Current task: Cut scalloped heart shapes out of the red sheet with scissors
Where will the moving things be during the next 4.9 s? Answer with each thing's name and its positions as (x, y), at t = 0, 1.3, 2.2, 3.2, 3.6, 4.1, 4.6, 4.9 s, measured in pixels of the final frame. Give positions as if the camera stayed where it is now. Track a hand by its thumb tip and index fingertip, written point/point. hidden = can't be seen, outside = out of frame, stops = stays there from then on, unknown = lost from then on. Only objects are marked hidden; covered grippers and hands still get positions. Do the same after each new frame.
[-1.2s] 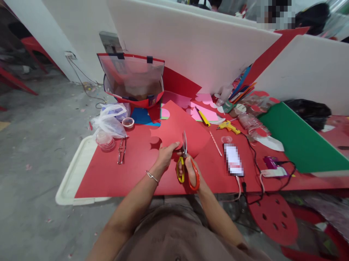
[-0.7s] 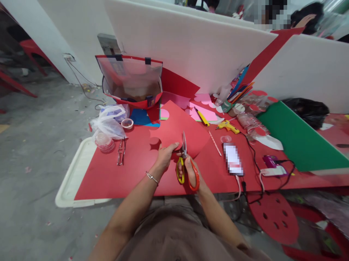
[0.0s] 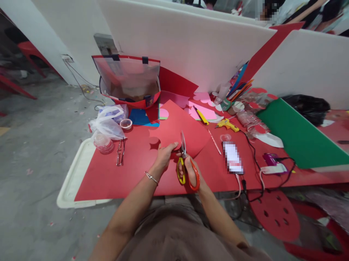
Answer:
right hand: (186, 157)/(177, 156) (186, 160)/(177, 159) (187, 160)/(179, 162) stops

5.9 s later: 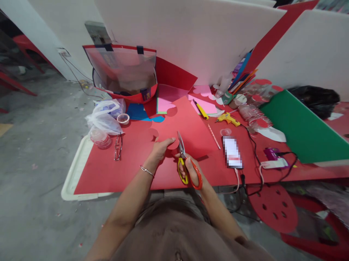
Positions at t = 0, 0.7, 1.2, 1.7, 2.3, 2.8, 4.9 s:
left hand: (175, 137)/(172, 140) (175, 138)/(172, 141) (175, 138)/(173, 141) (175, 138)/(173, 141) (176, 139)/(174, 142) (175, 140)/(173, 140) (171, 133)/(164, 139)
right hand: (186, 158)/(177, 158) (187, 159)/(177, 159) (187, 159)/(178, 159) (188, 159)/(178, 160) (189, 160)/(179, 160) (188, 161)/(180, 162) (177, 157)/(171, 156)

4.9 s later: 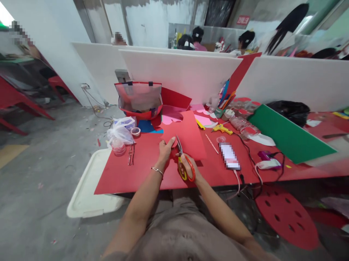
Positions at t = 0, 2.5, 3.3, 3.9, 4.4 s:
red paper sheet with cutouts: (184, 135) (190, 118) (187, 120) stops
scissors with red and yellow handles: (183, 157) (185, 142) (182, 143) stops
left hand: (176, 137)/(170, 143) (178, 122)/(175, 130) (176, 126)/(175, 134) stops
right hand: (181, 154)/(176, 156) (179, 143)/(179, 139) (180, 140)/(176, 143) stops

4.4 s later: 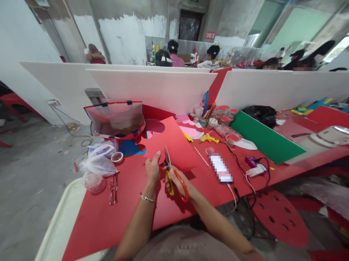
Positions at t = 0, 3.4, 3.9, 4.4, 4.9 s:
red paper sheet with cutouts: (172, 144) (167, 119) (170, 118) (171, 116) (170, 119)
scissors with red and yellow handles: (171, 171) (173, 140) (176, 145) (176, 142) (179, 142)
left hand: (161, 151)/(161, 160) (160, 127)/(159, 134) (160, 128)/(160, 136) (162, 128)/(161, 135) (163, 128)/(163, 133)
right hand: (170, 168)/(164, 172) (172, 139)/(170, 148) (175, 144)/(172, 152) (176, 141)/(174, 151) (179, 141)/(172, 148)

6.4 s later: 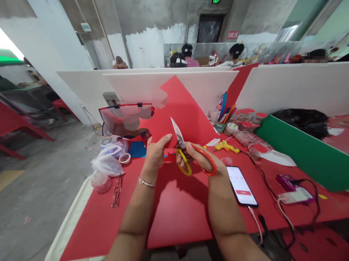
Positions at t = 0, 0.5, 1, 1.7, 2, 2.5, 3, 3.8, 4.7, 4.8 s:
red paper sheet with cutouts: (177, 116) (178, 113) (179, 115) (178, 113) (177, 113) (178, 113) (178, 114) (177, 114) (177, 152) (175, 156)
scissors with red and yellow handles: (184, 147) (181, 146) (180, 147) (179, 148) (179, 148) (179, 148) (179, 148) (179, 148) (180, 190) (180, 193)
left hand: (171, 133)/(167, 135) (168, 129)/(165, 136) (167, 130)/(166, 134) (166, 131)/(163, 137) (165, 131)/(163, 137) (165, 130)/(161, 137) (164, 130)/(160, 137) (163, 130)/(160, 135) (163, 159)/(160, 166) (163, 163)/(159, 169)
right hand: (185, 144)/(179, 156) (182, 143)/(172, 150) (181, 143)/(172, 150) (179, 145)/(172, 153) (178, 144)/(172, 152) (179, 144)/(171, 151) (178, 145)/(171, 153) (178, 146)/(170, 152) (182, 185)/(169, 187) (181, 189)/(169, 190)

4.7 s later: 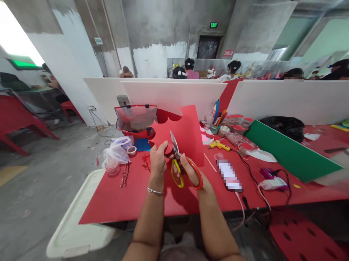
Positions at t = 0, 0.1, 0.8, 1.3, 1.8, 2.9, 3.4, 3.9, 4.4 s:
red paper sheet with cutouts: (178, 136) (177, 139) (175, 142) (176, 143) (177, 144) (175, 144) (175, 144) stops
scissors with red and yellow handles: (179, 159) (179, 162) (175, 167) (176, 168) (177, 169) (175, 169) (176, 170) (177, 172) (178, 174)
left hand: (168, 140)/(165, 146) (168, 143)/(164, 149) (163, 148)/(160, 154) (163, 149)/(162, 155) (165, 150)/(163, 156) (162, 149)/(161, 154) (162, 150)/(161, 155) (163, 152)/(162, 157) (163, 153)/(161, 158)
right hand: (181, 154)/(171, 159) (180, 157)/(171, 162) (175, 165)/(166, 167) (175, 167)/(167, 169) (177, 167)/(169, 169) (175, 167)/(168, 170) (175, 168)/(168, 171) (176, 170)/(170, 173) (177, 172)/(171, 175)

